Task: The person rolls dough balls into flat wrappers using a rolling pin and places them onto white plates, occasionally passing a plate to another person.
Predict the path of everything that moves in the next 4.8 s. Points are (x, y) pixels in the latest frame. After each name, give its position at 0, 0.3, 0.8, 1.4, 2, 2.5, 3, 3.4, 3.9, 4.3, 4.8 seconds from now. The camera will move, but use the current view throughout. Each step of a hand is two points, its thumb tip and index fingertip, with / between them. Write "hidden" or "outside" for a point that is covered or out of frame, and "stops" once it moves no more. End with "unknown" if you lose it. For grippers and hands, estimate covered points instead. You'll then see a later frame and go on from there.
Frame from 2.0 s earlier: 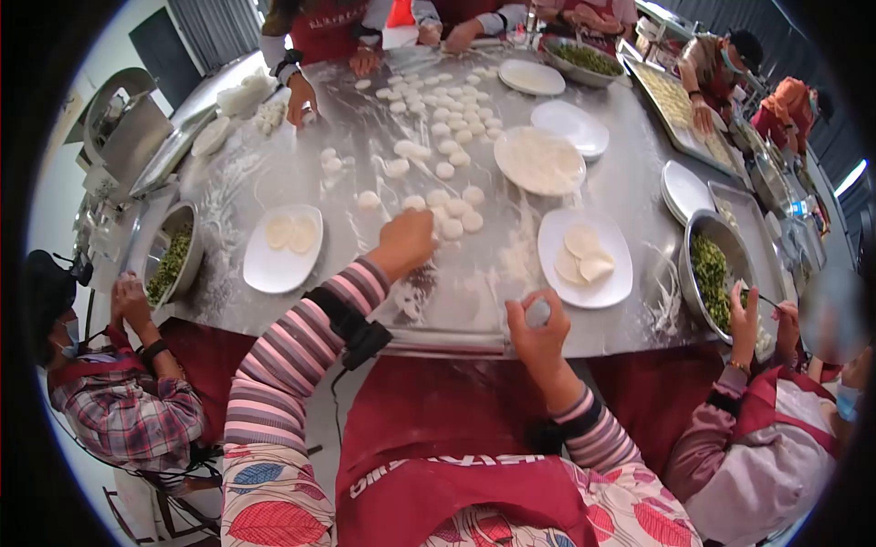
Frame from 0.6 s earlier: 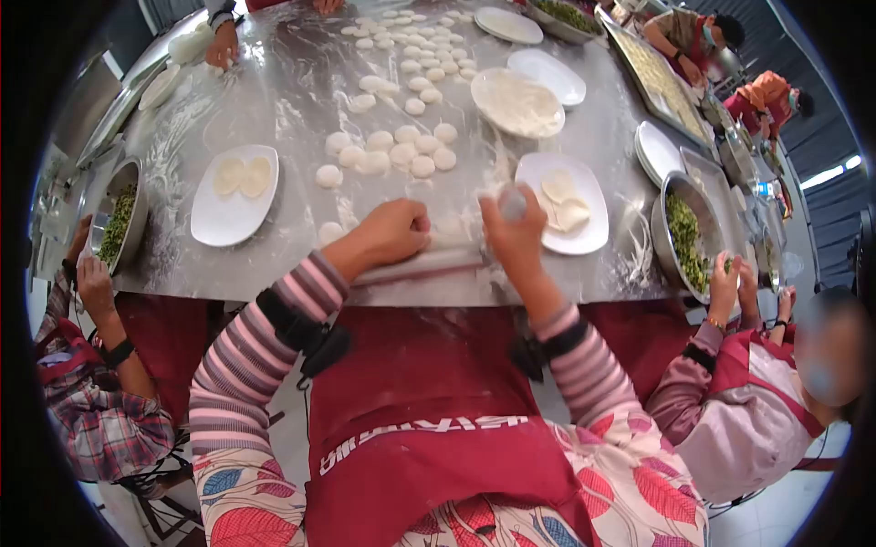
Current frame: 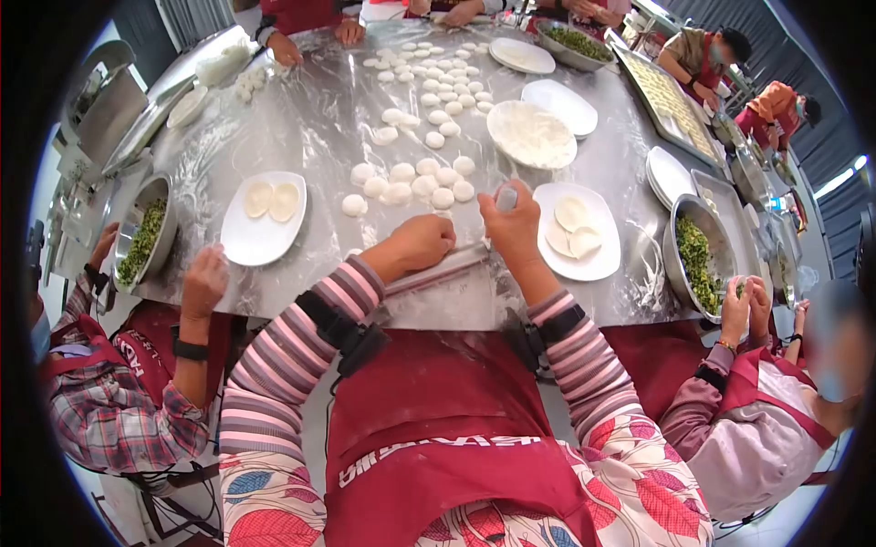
metal rolling pin with handle: (431, 273) (433, 296) (439, 283) (434, 273) (433, 311) (433, 304) (458, 312) (462, 310) (433, 311) (433, 298) (431, 298)
white dough piece: (459, 271) (458, 271) (451, 262) (449, 268) (447, 273) (441, 274) (498, 241) (599, 220) stops
white dough piece: hidden hidden hidden hidden hidden hidden hidden (471, 190) (431, 266) (460, 268) (453, 272)
left hand: (447, 249)/(445, 245) (440, 262)/(438, 258) (437, 260)/(436, 256) (454, 243)/(450, 238) (440, 252)/(437, 252) (433, 256)/(433, 254) (504, 236)/(501, 230) (460, 219)/(469, 202) (436, 257)/(424, 249) (451, 260)/(448, 256) (443, 263)/(439, 259)
right hand: (487, 203)/(501, 197) (502, 243)/(520, 241) (499, 216)/(520, 206) (492, 200)/(514, 192) (506, 255)/(524, 255) (506, 256)/(525, 254) (513, 275)/(532, 277) (512, 272)/(529, 274) (506, 270)/(523, 272) (503, 239)/(520, 243) (503, 243)/(522, 240)

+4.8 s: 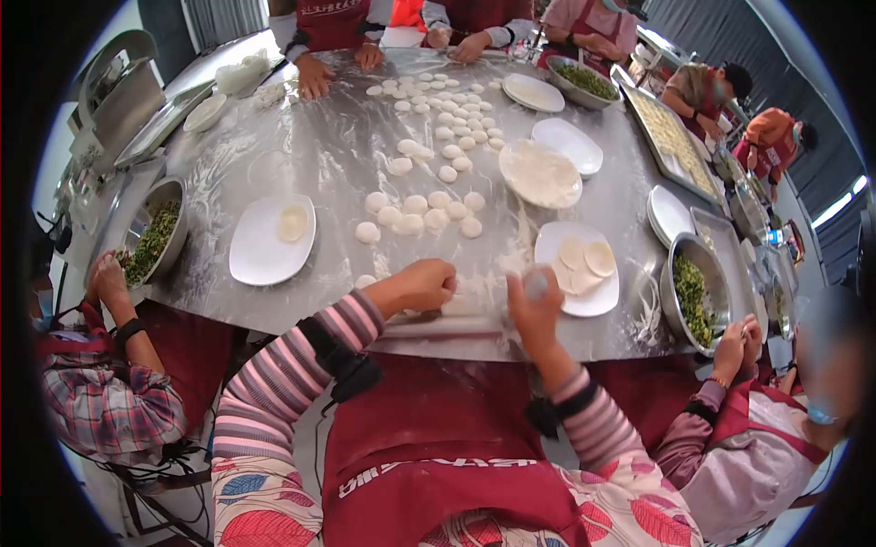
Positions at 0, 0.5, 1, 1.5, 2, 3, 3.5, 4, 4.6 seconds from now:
metal rolling pin with handle: (438, 327) (440, 303) (444, 306) (440, 319) (439, 338) (441, 326) (422, 337) (428, 339) (438, 334)
white dough piece: (460, 304) (465, 293) (470, 283) (459, 296) (453, 304) (457, 301) (370, 260) (266, 224) (266, 224)
white dough piece: (367, 232) (367, 232) (367, 232) (367, 232) (367, 232) (367, 232) (373, 235) (379, 237) (451, 307)
left hand: (451, 294)/(447, 290) (454, 284)/(449, 278) (459, 287)/(452, 283) (451, 289)/(446, 284) (445, 293)/(442, 288) (448, 297)/(446, 296) (358, 263)/(361, 258) (378, 230)/(369, 226) (443, 296)/(443, 292)
right hand: (509, 278)/(528, 276) (498, 243)/(516, 241) (500, 242)/(517, 238) (509, 264)/(526, 261) (511, 295)/(528, 292) (508, 274)/(526, 273) (515, 295)/(529, 301) (515, 302)/(529, 308) (510, 268)/(528, 270)

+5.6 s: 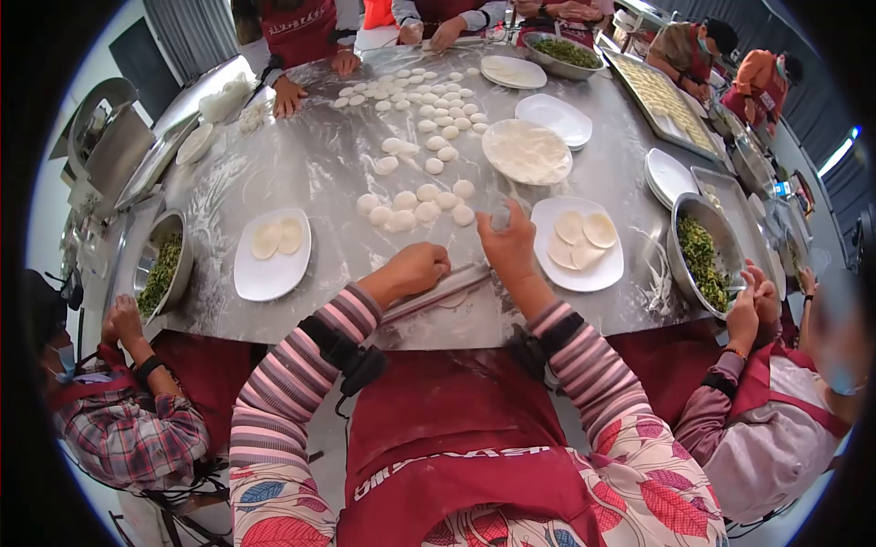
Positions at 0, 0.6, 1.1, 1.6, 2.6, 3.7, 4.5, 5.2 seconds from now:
metal rolling pin with handle: (435, 293) (436, 329) (437, 326) (440, 307) (437, 296) (433, 330) (437, 325) (438, 305)
white dough piece: (453, 295) (444, 293) (449, 291) (457, 281) hidden (270, 250) stops
white dough piece: hidden hidden hidden hidden hidden (434, 290) (456, 294) (461, 281)
left hand: (445, 275)/(440, 271) (436, 286)/(431, 283) (436, 285)/(435, 280) (445, 284)/(442, 281) (448, 275)/(444, 275) (429, 285)/(422, 275) (440, 283)/(439, 280) (444, 277)/(440, 270)
right hand: (485, 223)/(505, 211) (506, 283)/(525, 280) (504, 273)/(522, 266) (495, 241)/(514, 235) (488, 229)/(508, 220) (508, 281)/(524, 282) (502, 277)/(521, 266) (494, 240)/(513, 234)

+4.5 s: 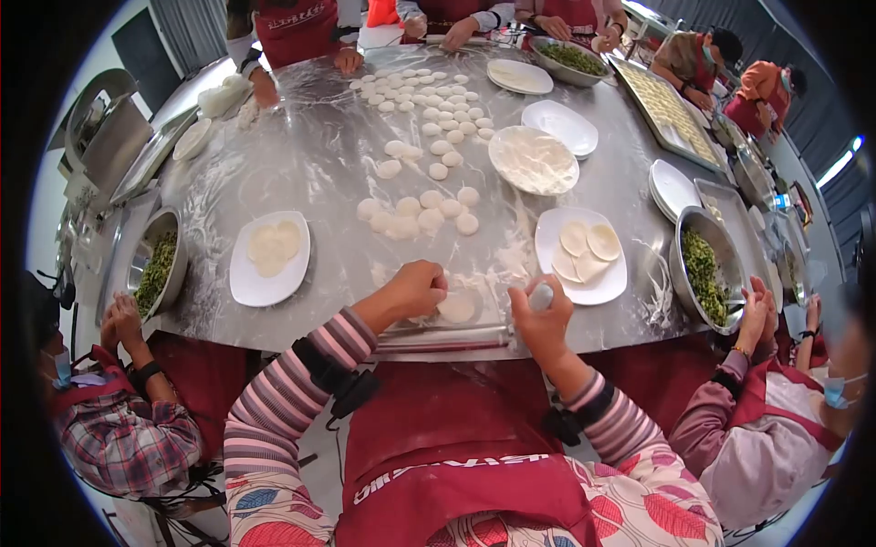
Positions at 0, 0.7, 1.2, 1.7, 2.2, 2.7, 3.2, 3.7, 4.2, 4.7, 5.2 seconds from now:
metal rolling pin with handle: (441, 338) (442, 318) (443, 342) (442, 333) (449, 311) (441, 304) (428, 339) (434, 341) (437, 344) (442, 339) (449, 347)
white dough piece: (458, 305) (463, 291) (457, 301) (461, 299) (465, 286) (378, 266) (300, 248) (275, 247) stops
white dough piece: hidden hidden hidden hidden hidden hidden hidden hidden (436, 275) (454, 309) (470, 290)
left hand: (443, 294)/(442, 291) (448, 288)/(443, 281) (446, 297)/(441, 295) (448, 302)/(446, 299) (456, 288)/(454, 283) (458, 285)/(452, 284) (281, 239)/(270, 224) (381, 215)/(379, 210) (433, 276)/(421, 264) (448, 294)/(442, 287) (469, 279)/(465, 271)
right hand: (508, 290)/(528, 280) (501, 252)/(520, 247) (511, 285)/(530, 279) (509, 277)/(530, 270) (498, 245)/(519, 237) (496, 232)/(514, 225) (515, 288)/(529, 295) (515, 295)/(532, 299) (513, 299)/(530, 301) (511, 292)/(529, 294) (515, 311)/(532, 313)

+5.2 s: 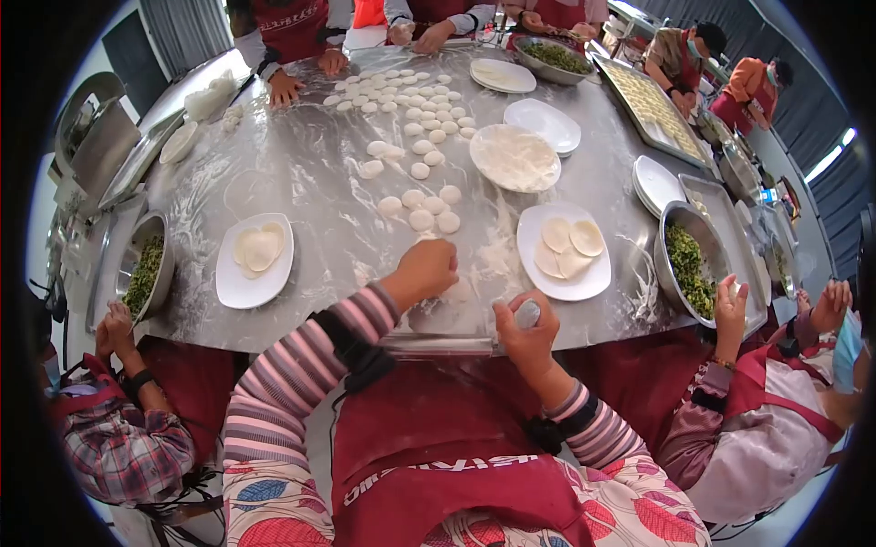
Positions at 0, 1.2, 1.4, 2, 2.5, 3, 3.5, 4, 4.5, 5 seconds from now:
metal rolling pin with handle: (433, 345) (427, 307) (425, 341) (433, 316) (431, 308) (431, 317) (432, 326) (413, 343) (429, 346) (427, 334)
white dough piece: (453, 289) (451, 283) (441, 308) (455, 286) (455, 282) (456, 287) (461, 289) (267, 245) (254, 251) (254, 251)
white dough piece: (411, 259) (411, 259) (411, 259) (411, 259) (411, 259) (411, 259) (411, 259) (411, 259) (428, 289) (443, 300)
left hand: (452, 277)/(447, 269) (439, 290)/(433, 288) (433, 294)/(427, 292) (442, 294)/(439, 290) (442, 287)/(439, 282) (442, 282)/(440, 279) (442, 301)/(436, 294) (259, 233)/(255, 231) (434, 278)/(422, 270) (428, 289)/(428, 287)
right hand: (498, 308)/(515, 310) (477, 237)/(496, 235) (492, 284)/(512, 278) (484, 248)/(501, 244) (479, 238)/(498, 238) (484, 254)/(505, 245) (491, 270)/(507, 269) (500, 295)/(514, 300) (499, 305)/(515, 307) (491, 276)/(509, 275)

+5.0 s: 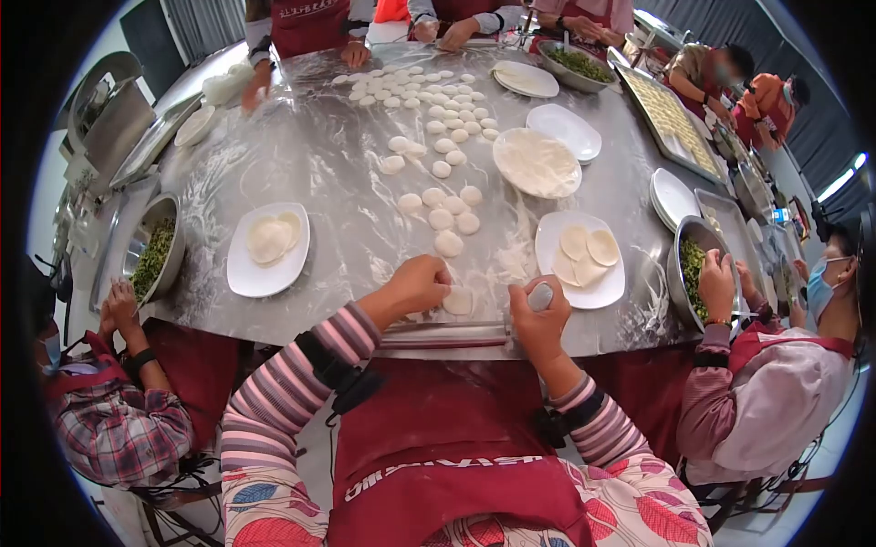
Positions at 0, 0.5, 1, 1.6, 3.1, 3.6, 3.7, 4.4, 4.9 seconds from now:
metal rolling pin with handle: (442, 334) (442, 323) (444, 305) (442, 338) (443, 311) (437, 307) (437, 320) (445, 336) (448, 335)
white dough piece: (458, 301) (463, 300) (462, 302) (462, 304) (462, 286) (465, 286) (466, 286) (290, 229) (290, 229)
white dough piece: (449, 243) (449, 243) (449, 243) (449, 243) (449, 243) (449, 243) (449, 243) (454, 272) (458, 292)
left hand: (445, 288)/(444, 286) (455, 296)/(451, 289) (459, 288)/(454, 283) (452, 295)/(449, 289) (454, 284)/(455, 278) (454, 284)/(448, 283) (451, 294)/(445, 292) (446, 263)/(454, 247) (445, 288)/(443, 283)
right hand: (509, 279)/(528, 279) (503, 262)/(521, 259) (495, 236)/(515, 229) (509, 284)/(530, 279) (501, 244)/(521, 242) (496, 235)/(513, 232) (506, 256)/(520, 256) (513, 284)/(527, 296) (513, 280)/(526, 290)

